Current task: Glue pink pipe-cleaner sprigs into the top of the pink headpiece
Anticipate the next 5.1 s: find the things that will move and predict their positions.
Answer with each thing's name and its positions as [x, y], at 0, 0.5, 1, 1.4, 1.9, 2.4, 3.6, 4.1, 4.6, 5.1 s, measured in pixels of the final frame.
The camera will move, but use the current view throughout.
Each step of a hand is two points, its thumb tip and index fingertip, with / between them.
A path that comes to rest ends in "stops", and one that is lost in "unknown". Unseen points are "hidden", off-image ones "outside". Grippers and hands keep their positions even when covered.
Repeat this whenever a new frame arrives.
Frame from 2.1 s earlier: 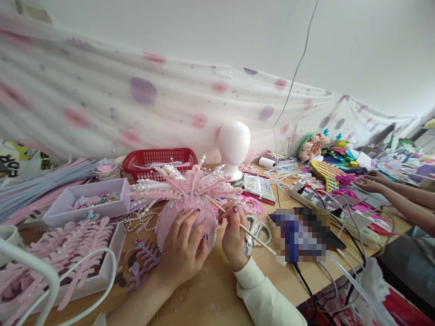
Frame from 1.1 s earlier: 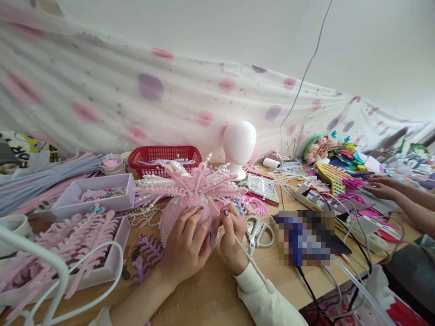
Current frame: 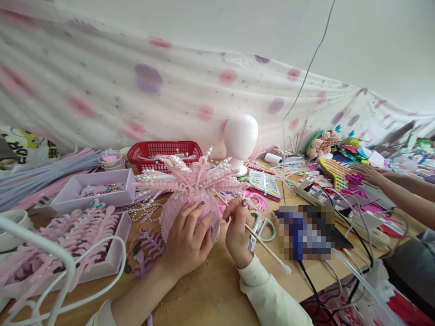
wooden stick with white tip: [251, 232] [241, 240] [253, 235] [255, 233] [254, 216] [254, 220] [250, 214] [250, 217] [249, 218] [248, 225]
left hand: [206, 228]/[212, 216] [207, 228]/[213, 216] [206, 227]/[212, 215] [206, 228]/[212, 215] [206, 228]/[213, 216] [206, 228]/[212, 216] [202, 227]/[207, 209] [199, 224]/[203, 203] stops
right hand: [243, 201]/[225, 219] [229, 209]/[218, 230] [240, 205]/[230, 226] [239, 204]/[232, 226] [240, 194]/[238, 208] [233, 194]/[230, 208] [234, 192]/[227, 198] [231, 190]/[222, 200] [228, 191]/[220, 206] [231, 194]/[220, 207]

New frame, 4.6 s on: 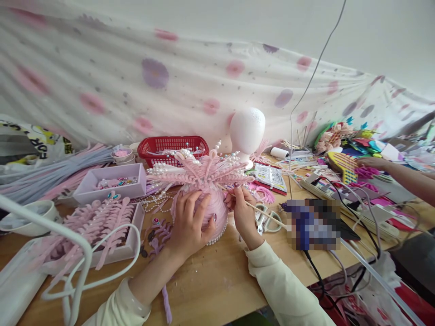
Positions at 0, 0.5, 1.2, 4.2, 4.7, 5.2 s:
wooden stick with white tip: [257, 209] [256, 215] [246, 222] [225, 236] stops
pink pipe-cleaner sprig: hidden hidden hidden [73, 217] [85, 212] [82, 210]
left hand: [210, 216]/[212, 197] [213, 216]/[211, 195] [211, 217]/[211, 196] [70, 223]/[72, 210] [76, 226]/[77, 214] [59, 239]/[40, 232]
right hand: [236, 184]/[228, 198] [239, 186]/[228, 200] [258, 188]/[248, 213] unknown

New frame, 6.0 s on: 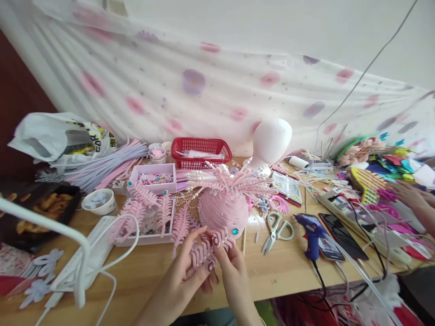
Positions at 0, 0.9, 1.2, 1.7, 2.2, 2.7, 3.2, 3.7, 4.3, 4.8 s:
pink pipe-cleaner sprig: [209, 248] [254, 248] [261, 249] [260, 247] [257, 245] [257, 241] [258, 242] [267, 213] [263, 209] [266, 215]
left hand: [210, 258]/[204, 228] [227, 261]/[229, 256] [228, 252]/[226, 246] [211, 188]/[194, 181] [219, 189]/[212, 183] [221, 188]/[213, 170] [219, 187]/[214, 165] [218, 187]/[212, 171] [219, 187]/[212, 169] [216, 190]/[210, 174]
right hand: [216, 240]/[206, 241] [250, 247]/[243, 240] [253, 248]/[246, 242] [254, 247]/[251, 249] [249, 248]/[247, 247] [249, 243]/[246, 242] [251, 244]/[247, 242] [261, 216]/[253, 210] [258, 215]/[247, 206] [261, 223]/[253, 221]

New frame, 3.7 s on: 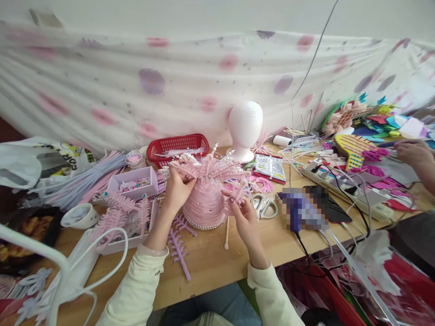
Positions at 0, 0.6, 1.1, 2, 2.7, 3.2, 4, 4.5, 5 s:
pink pipe-cleaner sprig: [237, 195] [233, 192] [236, 197] [223, 193] [197, 231] [184, 222] [174, 232] [168, 248] [171, 246]
left hand: [193, 180]/[184, 165] [194, 180]/[184, 164] [189, 183]/[182, 169] [192, 176]/[192, 173] [177, 220]/[179, 207] [189, 224]/[183, 209] [193, 234]/[176, 210] [190, 238]/[165, 215] [194, 235]/[173, 221]
right hand: [230, 199]/[225, 195] [227, 198]/[220, 192] [229, 205]/[227, 205] [215, 203]/[212, 191] [193, 242]/[186, 243] [202, 239]/[201, 246] [202, 239]/[199, 244] [199, 244]/[196, 245] [202, 241]/[198, 242]

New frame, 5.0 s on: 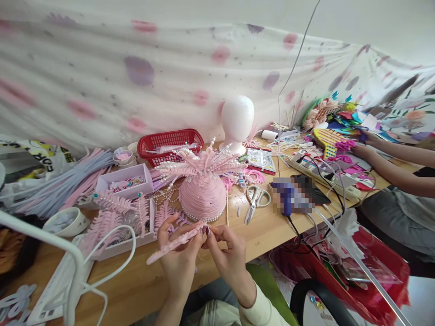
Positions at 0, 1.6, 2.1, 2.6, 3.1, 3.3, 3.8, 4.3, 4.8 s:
pink pipe-cleaner sprig: [178, 242] [191, 216] [179, 218] [170, 226] [168, 228] [169, 226] [171, 226] stops
blue hot glue gun: [285, 195] [293, 193] [291, 200] [217, 242] [219, 243] [217, 245] [208, 249] [212, 247] [215, 249]
left hand: [200, 228]/[176, 217] [207, 216]/[200, 220] [190, 218]/[181, 216] [176, 225]/[173, 221] [174, 226]/[171, 222] [175, 225]/[172, 222] [178, 223]/[173, 226] [182, 227]/[176, 222] [180, 224]/[174, 225]
right hand: [208, 233]/[204, 234] [285, 204]/[295, 203] [282, 203]/[281, 207] [239, 242]/[235, 259] [243, 245]/[238, 256] [243, 248]/[242, 262] [241, 251]/[237, 260] [244, 248]/[238, 247] unknown

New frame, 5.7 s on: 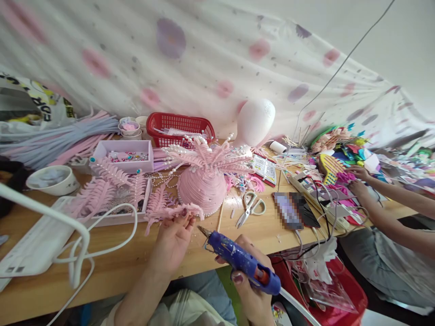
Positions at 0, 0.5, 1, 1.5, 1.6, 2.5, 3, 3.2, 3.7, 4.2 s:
pink pipe-cleaner sprig: [177, 212] [175, 212] [176, 213] [165, 207] [160, 201] [182, 157] stops
blue hot glue gun: [241, 261] [293, 207] [287, 210] stops
left hand: [188, 211]/[178, 212] [184, 214]/[176, 212] [185, 214]/[174, 214] [180, 206]/[173, 202] [177, 200]/[170, 197] [191, 165]/[187, 161] stops
right hand: [235, 272]/[221, 265] [274, 202]/[271, 205] [280, 229]/[284, 230] [201, 164]/[204, 152] [183, 159]/[183, 150] [202, 144]/[199, 146] [204, 144]/[200, 145] [202, 144]/[198, 145] [248, 164]/[243, 164] [208, 193]/[222, 177]

